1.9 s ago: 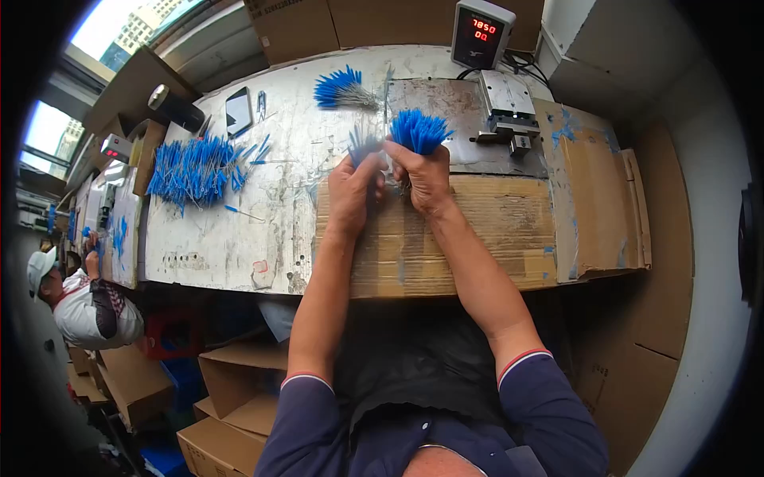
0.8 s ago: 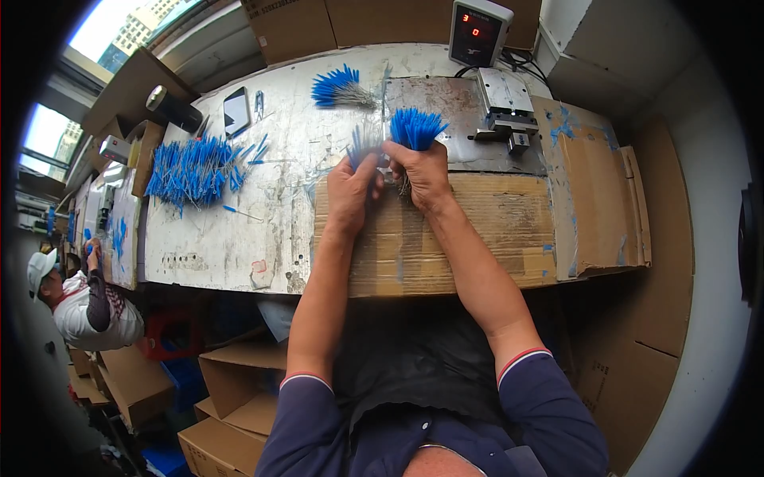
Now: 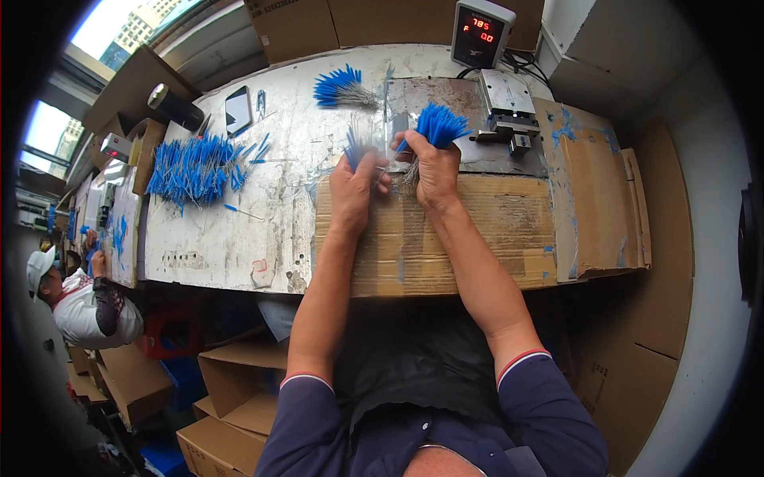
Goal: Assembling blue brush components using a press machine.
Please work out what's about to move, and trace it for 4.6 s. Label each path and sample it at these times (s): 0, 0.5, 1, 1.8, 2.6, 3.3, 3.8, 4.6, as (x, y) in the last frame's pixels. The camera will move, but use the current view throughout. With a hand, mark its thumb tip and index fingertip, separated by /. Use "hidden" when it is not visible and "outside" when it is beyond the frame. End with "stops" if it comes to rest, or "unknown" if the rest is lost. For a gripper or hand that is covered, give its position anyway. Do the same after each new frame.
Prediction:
large bundle of blue-handled brushes: (436, 132) (405, 136) (412, 135) (436, 130) (434, 131) (466, 142) (424, 143) (418, 139)
small bunch of blue-handled brushes: (357, 150) (370, 154) (374, 154) (366, 153) (369, 157) (358, 149) (336, 161) (371, 159)
left hand: (373, 153)/(378, 152) (381, 158)/(389, 165) (384, 156)/(394, 162) (376, 156)/(387, 153) (377, 155)/(393, 152) (374, 159)/(377, 146) (364, 149)/(370, 138) (393, 165)/(396, 159)
right hand: (404, 135)/(404, 137) (382, 150)/(383, 151) (387, 148)/(388, 149) (400, 135)/(405, 128) (397, 139)/(403, 135) (434, 127)/(441, 124) (394, 146)/(395, 143) (383, 137)/(388, 127)

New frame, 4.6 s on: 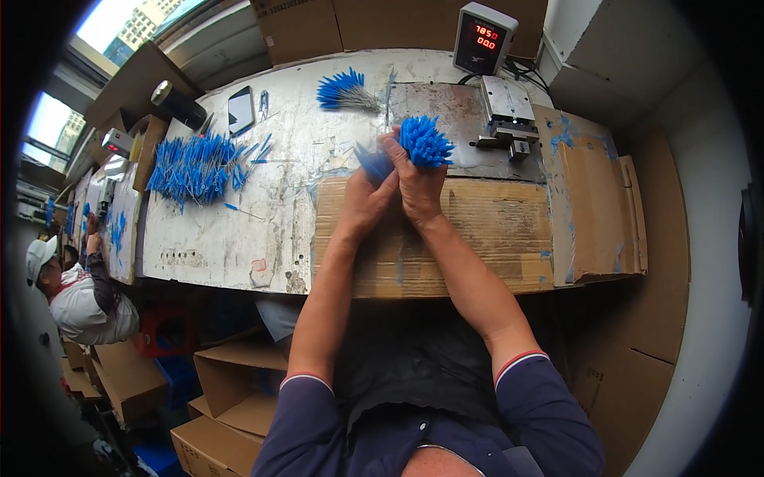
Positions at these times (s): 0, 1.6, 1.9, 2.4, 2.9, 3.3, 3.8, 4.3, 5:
large bundle of blue-handled brushes: (421, 143) (401, 144) (394, 146) (391, 149) (394, 167) (373, 170) (378, 163) (385, 175) (391, 155)
small bunch of blue-handled brushes: (374, 162) (352, 145) hidden hidden hidden hidden hidden hidden hidden
left hand: (396, 169)/(398, 162) (360, 157)/(363, 141) (360, 156)/(365, 143) (369, 157)/(372, 139) (355, 156)/(367, 122) (324, 160)/(353, 141) (335, 152)/(356, 136) (382, 152)/(368, 124) (410, 161)/(395, 136)
right hand: (387, 141)/(392, 131) (375, 168)/(377, 148) (374, 170)/(375, 150) (369, 181)/(369, 154) (363, 172)/(365, 149) (352, 195)/(347, 174) (360, 180)/(354, 156) (367, 172)/(369, 169) (361, 172)/(362, 148)

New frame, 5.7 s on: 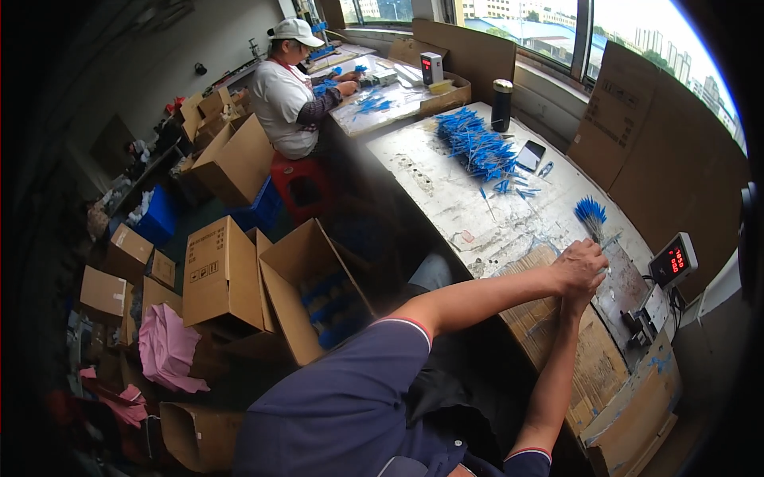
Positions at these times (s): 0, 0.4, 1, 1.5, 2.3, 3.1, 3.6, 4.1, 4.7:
large bundle of blue-handled brushes: (602, 277) (608, 280) (600, 283) (627, 296) (601, 291) (551, 298) (534, 290) (527, 295) (442, 169)
left hand: (601, 281)/(603, 267) (575, 243)/(573, 230) (541, 249)/(538, 246) (542, 251)/(542, 248) (556, 282)/(555, 265) (516, 316)/(530, 309) (519, 316)/(504, 322) (516, 321)/(507, 330) (431, 185)/(425, 180)
right hand: (571, 265)/(580, 257) (594, 270)/(595, 267) (582, 279)/(581, 276) (606, 279)/(609, 279) (577, 286)/(575, 276) (524, 296)/(520, 283) (554, 294)/(526, 281) (549, 295)/(518, 288) (540, 302)/(533, 295)

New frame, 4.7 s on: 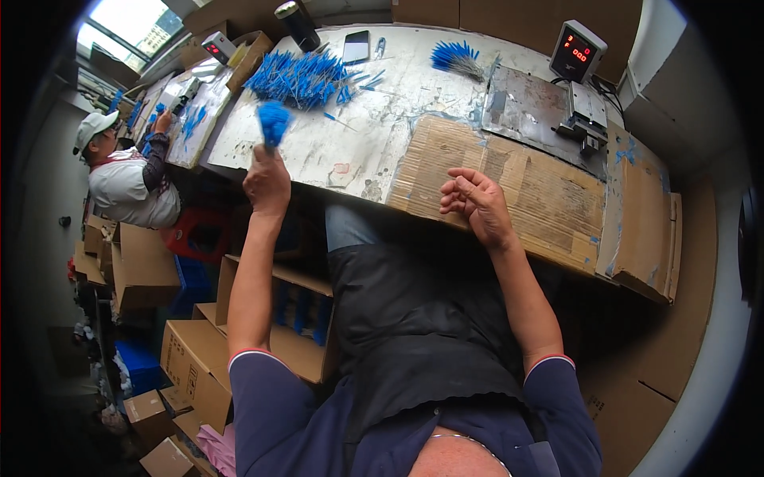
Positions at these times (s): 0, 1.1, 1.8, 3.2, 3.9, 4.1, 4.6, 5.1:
large bundle of blue-handled brushes: (272, 129) (322, 142) (465, 196) (490, 231) (495, 227) (505, 228) (524, 210) (536, 233)
left hand: (274, 151)/(265, 152) (327, 178)/(324, 180) (449, 241)/(462, 248) (464, 228)/(466, 216) (468, 231)/(469, 230) (466, 224)/(465, 225) (472, 207)/(472, 211) (510, 230)/(511, 231)
right hand: (459, 178)/(449, 174) (456, 188)/(450, 182) (462, 200)/(457, 199) (477, 237)/(472, 223) (484, 231)/(476, 225) (489, 225)/(483, 224) (500, 215)/(503, 210) (510, 239)/(514, 228)

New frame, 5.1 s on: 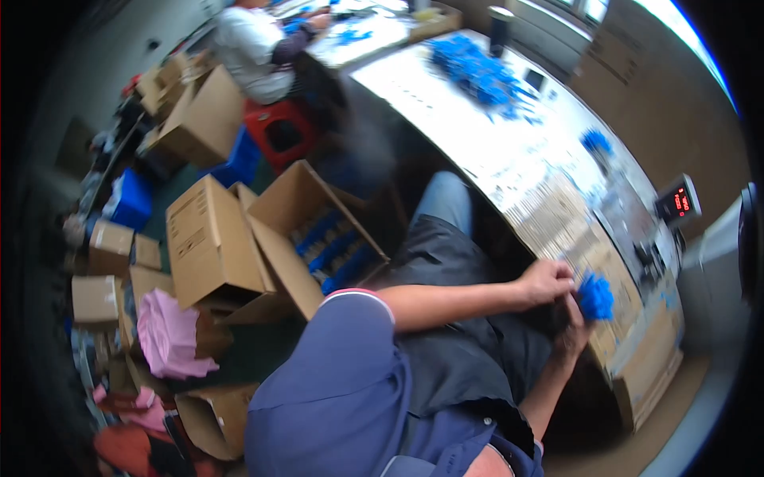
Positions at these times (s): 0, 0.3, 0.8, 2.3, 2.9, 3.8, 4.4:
large bundle of blue-handled brushes: (590, 299) (585, 296) (638, 301) (651, 280) (649, 287) (652, 282) (651, 290)
few blue-handled brushes: hidden hidden hidden hidden hidden (647, 237) (644, 253)
left hand: (574, 286)/(572, 288) (566, 281)/(565, 282) (588, 258)/(588, 257) (629, 233)/(630, 226) (631, 246)/(631, 243) (632, 231)/(632, 226) (633, 243)/(633, 239)
right hand: (569, 293)/(576, 287) (562, 291)/(573, 285) (623, 291)/(626, 294) (639, 270)/(641, 274) (639, 277)/(640, 280) (637, 271)/(638, 274) (643, 275)/(645, 278)

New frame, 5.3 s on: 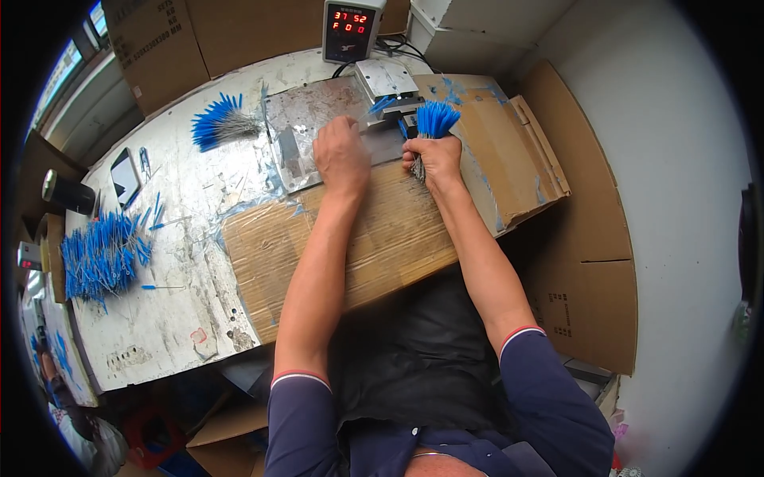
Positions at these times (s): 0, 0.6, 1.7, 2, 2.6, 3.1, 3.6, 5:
large bundle of blue-handled brushes: (433, 126) (437, 131) (413, 142) (427, 143) (433, 131) (438, 134) (443, 135) (435, 132)
few blue-handled brushes: (377, 109) (393, 121) (400, 106) (402, 109) (355, 94) (395, 113) (398, 120) (354, 91)
left hand: (355, 127)/(352, 124) (370, 131)/(366, 129) (380, 127)/(379, 123) (378, 126)/(378, 123) (346, 118)/(345, 119) (373, 128)/(369, 127) (376, 132)/(373, 130) (354, 116)/(354, 116)
right hand: (407, 144)/(411, 145) (414, 139)/(416, 139) (392, 160)/(399, 150) (404, 155)/(409, 151) (409, 138)/(413, 139) (415, 139)/(416, 140) (419, 144)/(421, 143) (411, 141)/(414, 142)

